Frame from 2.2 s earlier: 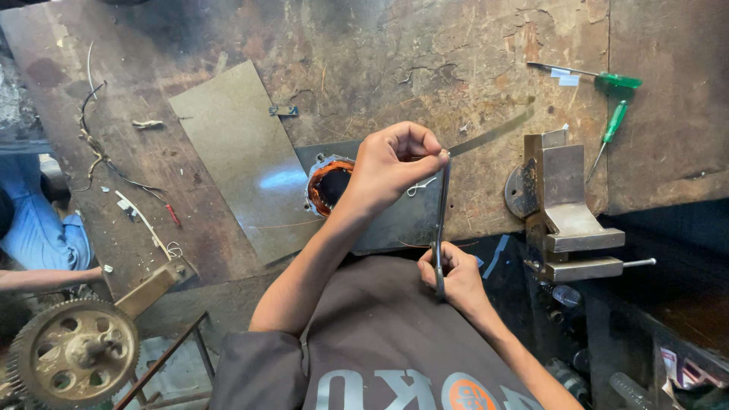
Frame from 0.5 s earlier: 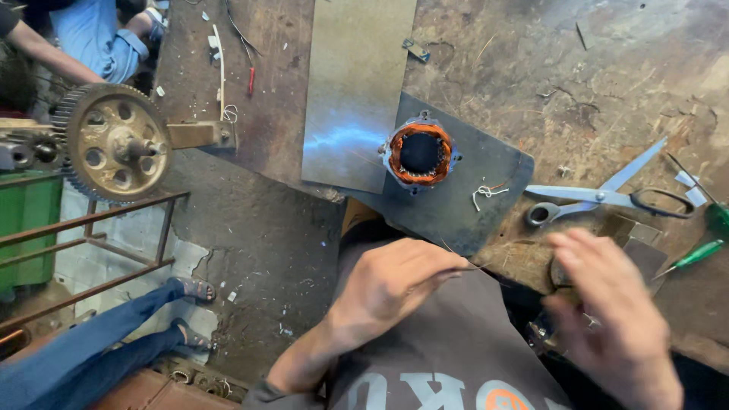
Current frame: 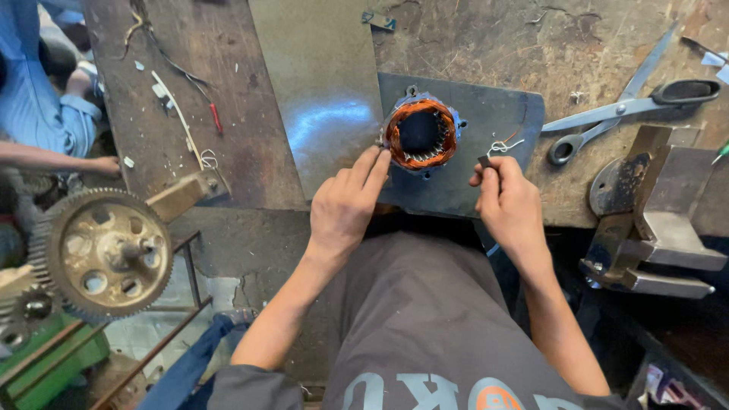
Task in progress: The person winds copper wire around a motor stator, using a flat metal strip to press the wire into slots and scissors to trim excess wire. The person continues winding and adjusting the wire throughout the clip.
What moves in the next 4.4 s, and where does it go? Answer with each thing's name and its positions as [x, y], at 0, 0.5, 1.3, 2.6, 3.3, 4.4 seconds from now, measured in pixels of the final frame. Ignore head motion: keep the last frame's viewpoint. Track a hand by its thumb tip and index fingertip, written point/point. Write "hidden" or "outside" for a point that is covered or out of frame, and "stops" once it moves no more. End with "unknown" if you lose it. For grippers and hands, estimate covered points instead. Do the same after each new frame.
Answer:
copper-wound motor stator: [421, 133] [421, 133] [423, 144] [425, 166] [433, 165] [440, 159]
thin flat strip: [485, 165] [628, 185] hidden [521, 97] [516, 112] [449, 123]
left hand: [380, 177]/[385, 151] [261, 54]/[260, 2] [394, 127]/[374, 99] [410, 121]/[416, 93] [411, 117]/[414, 88] [416, 105]/[418, 82]
right hand: [484, 171]/[484, 168] [618, 213]/[624, 204] [453, 169]/[460, 155] [454, 119]/[449, 101] [455, 130]/[450, 117] [458, 111]/[459, 100]

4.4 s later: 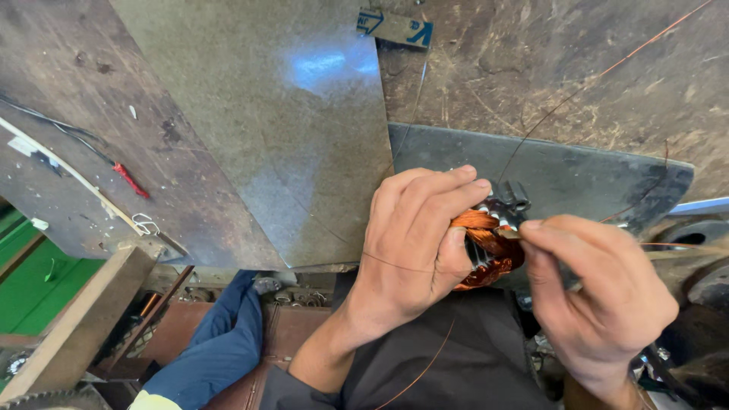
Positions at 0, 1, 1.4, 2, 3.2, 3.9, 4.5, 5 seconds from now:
copper-wound motor stator: [484, 239] [513, 187] [488, 198] [419, 359] [398, 354] [429, 322] [473, 265] [470, 264]
thin flat strip: [510, 233] [495, 249] [654, 235] [559, 264] hidden hidden [669, 250] [660, 253]
left hand: [459, 231]/[472, 190] [473, 222]/[485, 186] [451, 226]/[474, 189] [450, 246]/[471, 219] [441, 251]/[468, 223] [471, 228]/[468, 217] [474, 225]/[474, 202] [475, 230]/[468, 216]
right hand: [532, 236]/[539, 228] [508, 265]/[517, 244] [517, 255]/[510, 227] [522, 225]/[510, 222] [518, 224]/[511, 213] [525, 223]/[526, 224] [523, 223]/[533, 218] [521, 223]/[527, 219]

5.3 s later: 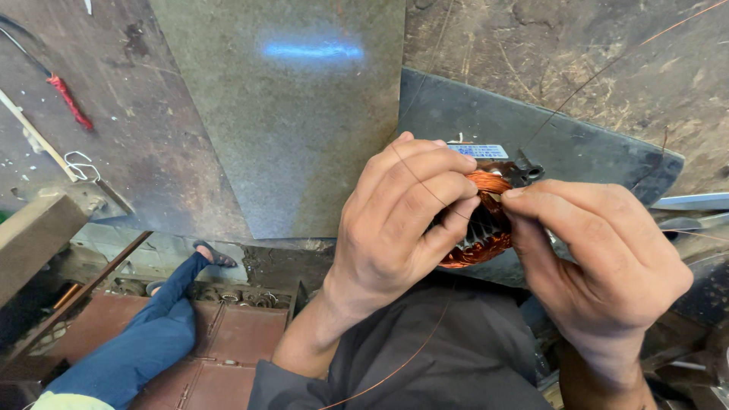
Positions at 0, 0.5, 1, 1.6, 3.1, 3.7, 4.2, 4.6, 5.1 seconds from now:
copper-wound motor stator: [481, 211] [483, 209] [482, 210] [478, 215] [469, 235] [485, 205] [496, 174] [447, 224] [459, 239]
thin flat strip: [496, 199] hidden hidden hidden [531, 253] [607, 299] [543, 266] [493, 240] [524, 273]
left hand: [475, 199]/[465, 181] [475, 208]/[469, 182] [471, 211]/[468, 188] [474, 202]/[464, 184] [466, 218]/[494, 202] [491, 186]/[526, 168] [469, 171]/[533, 143] [437, 200]/[452, 173] [431, 230]/[485, 206]
right hand: [515, 202]/[524, 193] [525, 197]/[537, 193] [519, 199]/[530, 192] [510, 202]/[511, 192] [533, 222]/[543, 205] [546, 218]/[561, 198] [516, 232]/[540, 195] [510, 245]/[522, 221] [500, 236]/[511, 220]

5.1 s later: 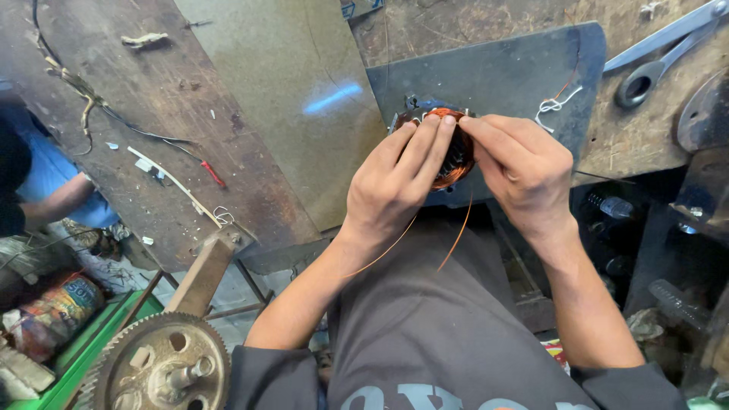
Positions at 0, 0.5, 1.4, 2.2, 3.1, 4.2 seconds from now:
copper-wound motor stator: [447, 148] [451, 154] [449, 162] [461, 157] [478, 152] [472, 134]
thin flat strip: [469, 125] [495, 134] [580, 213] [580, 213] [580, 213] [683, 90]
left hand: [429, 152]/[446, 115] [432, 148]/[453, 107] [420, 141]/[423, 91] [445, 151]/[424, 105] [467, 148]/[484, 126] [464, 89]/[457, 85]
right hand: [474, 137]/[469, 118] [489, 152]/[475, 118] [459, 167]/[473, 130] [476, 180]/[490, 137] [504, 224]/[480, 204] [507, 110]/[499, 99]

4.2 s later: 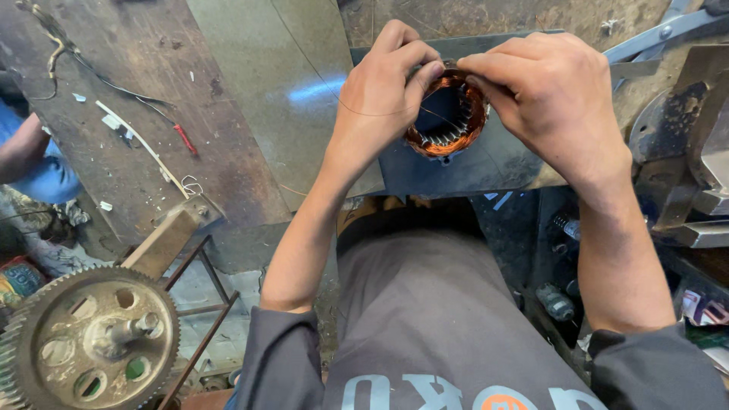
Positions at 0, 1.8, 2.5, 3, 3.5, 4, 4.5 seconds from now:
copper-wound motor stator: [445, 112] [437, 126] [451, 115] [456, 116] [450, 98] [440, 102] [473, 98]
thin flat strip: [630, 71] hidden hidden hidden [503, 126] stops
right hand: [476, 82]/[468, 70] [491, 121]/[471, 98] [481, 118]/[470, 100] [488, 135]/[477, 116] [467, 165]/[487, 149] [456, 146]/[461, 118] [511, 63]/[499, 37]

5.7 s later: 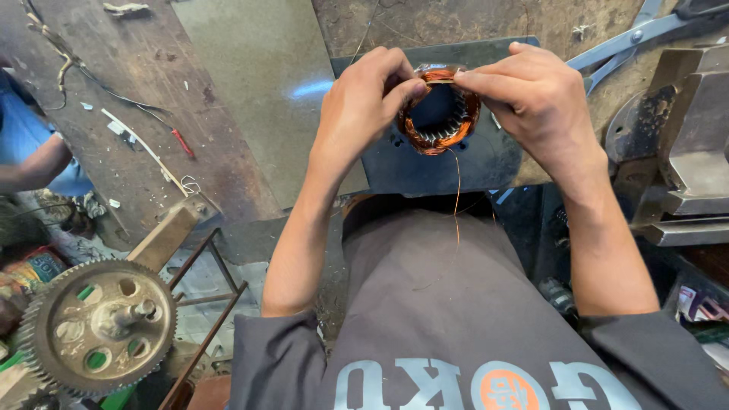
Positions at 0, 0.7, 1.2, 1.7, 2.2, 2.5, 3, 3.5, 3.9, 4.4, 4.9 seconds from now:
copper-wound motor stator: [437, 109] [448, 112] [447, 108] [445, 108] [441, 136] [436, 139] [418, 148] [409, 141] [411, 148] stops
thin flat strip: [444, 82] hidden hidden [489, 80] [489, 80] hidden hidden hidden hidden hidden hidden
left hand: [422, 83]/[406, 82] [438, 111]/[445, 78] [433, 113]/[443, 78] [442, 86]/[462, 44] [405, 134]/[400, 122] [402, 126]/[401, 120] [393, 144]/[388, 132] [385, 135]/[385, 127] [391, 131]/[392, 120] [391, 131]/[392, 121] [391, 138]/[399, 115]
right hand: [480, 92]/[464, 77] [478, 102]/[461, 78] [473, 102]/[461, 82] [465, 133]/[466, 106] [474, 179]/[466, 155] [482, 110]/[484, 91] [429, 117]/[409, 107] [431, 119]/[409, 106] [436, 123]/[414, 114] [437, 124]/[412, 119] [444, 126]/[420, 121]

